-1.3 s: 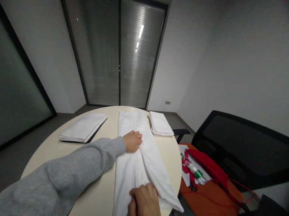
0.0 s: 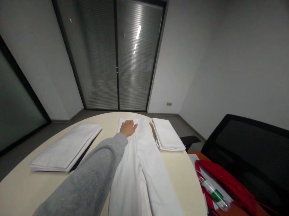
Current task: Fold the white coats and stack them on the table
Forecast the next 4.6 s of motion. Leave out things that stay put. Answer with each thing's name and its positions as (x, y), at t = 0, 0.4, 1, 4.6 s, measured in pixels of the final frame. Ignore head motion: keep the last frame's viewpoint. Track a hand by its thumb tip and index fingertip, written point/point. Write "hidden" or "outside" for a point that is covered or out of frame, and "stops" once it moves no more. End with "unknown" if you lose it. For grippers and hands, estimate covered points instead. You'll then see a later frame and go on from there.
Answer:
white coat: (138, 168) (138, 180) (132, 202) (123, 160)
left hand: (137, 125)/(133, 125) (138, 146)/(140, 136) outside (111, 132)/(115, 132)

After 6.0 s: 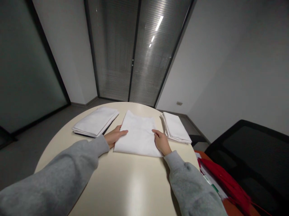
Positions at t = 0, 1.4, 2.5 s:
white coat: (138, 136) (133, 151) (134, 163)
left hand: (130, 131)/(127, 126) (109, 148)/(113, 133) (138, 154)/(142, 143)
right hand: (156, 134)/(152, 131) (157, 165)/(152, 155) (140, 133)/(140, 131)

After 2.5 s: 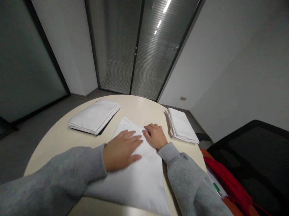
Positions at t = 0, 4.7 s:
white coat: (135, 165) (130, 200)
left hand: (141, 158)/(146, 145) outside/(104, 205)
right hand: (143, 131)/(143, 129) outside

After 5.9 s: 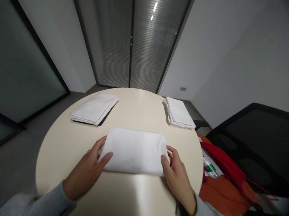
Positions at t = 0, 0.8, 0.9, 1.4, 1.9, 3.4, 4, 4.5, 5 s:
white coat: (135, 151) (132, 158) (125, 158) (136, 148) (137, 158) (135, 152) (149, 148) (167, 143) (142, 143)
left hand: (112, 151)/(109, 138) (109, 155)/(113, 139) (116, 151)/(122, 138) (131, 145)/(136, 133) (130, 145)/(133, 134) unknown
right hand: (163, 155)/(163, 147) (152, 150)/(151, 135) (135, 153)/(134, 131) (127, 157)/(127, 136) (147, 150)/(148, 134) (141, 156)/(137, 140) unknown

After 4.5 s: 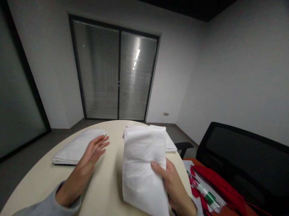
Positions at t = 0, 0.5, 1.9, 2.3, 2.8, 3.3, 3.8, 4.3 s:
white coat: (144, 168) (128, 175) (127, 202) (123, 196) (125, 183) (125, 172) (155, 129) hidden
left hand: (99, 152)/(104, 141) (125, 163)/(127, 157) (126, 164)/(127, 160) (122, 157)/(122, 155) (121, 160)/(119, 152) (118, 159)/(115, 150) (123, 165)/(117, 152) (124, 171)/(121, 156)
right hand: (150, 165)/(145, 158) (132, 166)/(134, 158) (140, 160)/(135, 157) (136, 163)/(130, 160) (132, 176)/(131, 164) (134, 178)/(132, 161) (160, 132)/(159, 126) unknown

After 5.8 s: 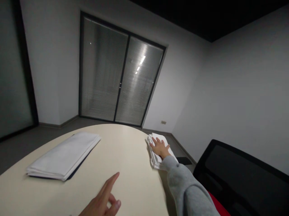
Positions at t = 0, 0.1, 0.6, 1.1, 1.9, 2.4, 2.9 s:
left hand: (118, 198)/(118, 175) (118, 198)/(118, 175) (119, 203)/(120, 179) (119, 208)/(121, 179) (88, 163)/(84, 146) (74, 166)/(72, 155) (70, 162)/(73, 156)
right hand: (151, 143)/(153, 138) (151, 144)/(153, 138) (155, 135)/(160, 132) (150, 141)/(153, 135) stops

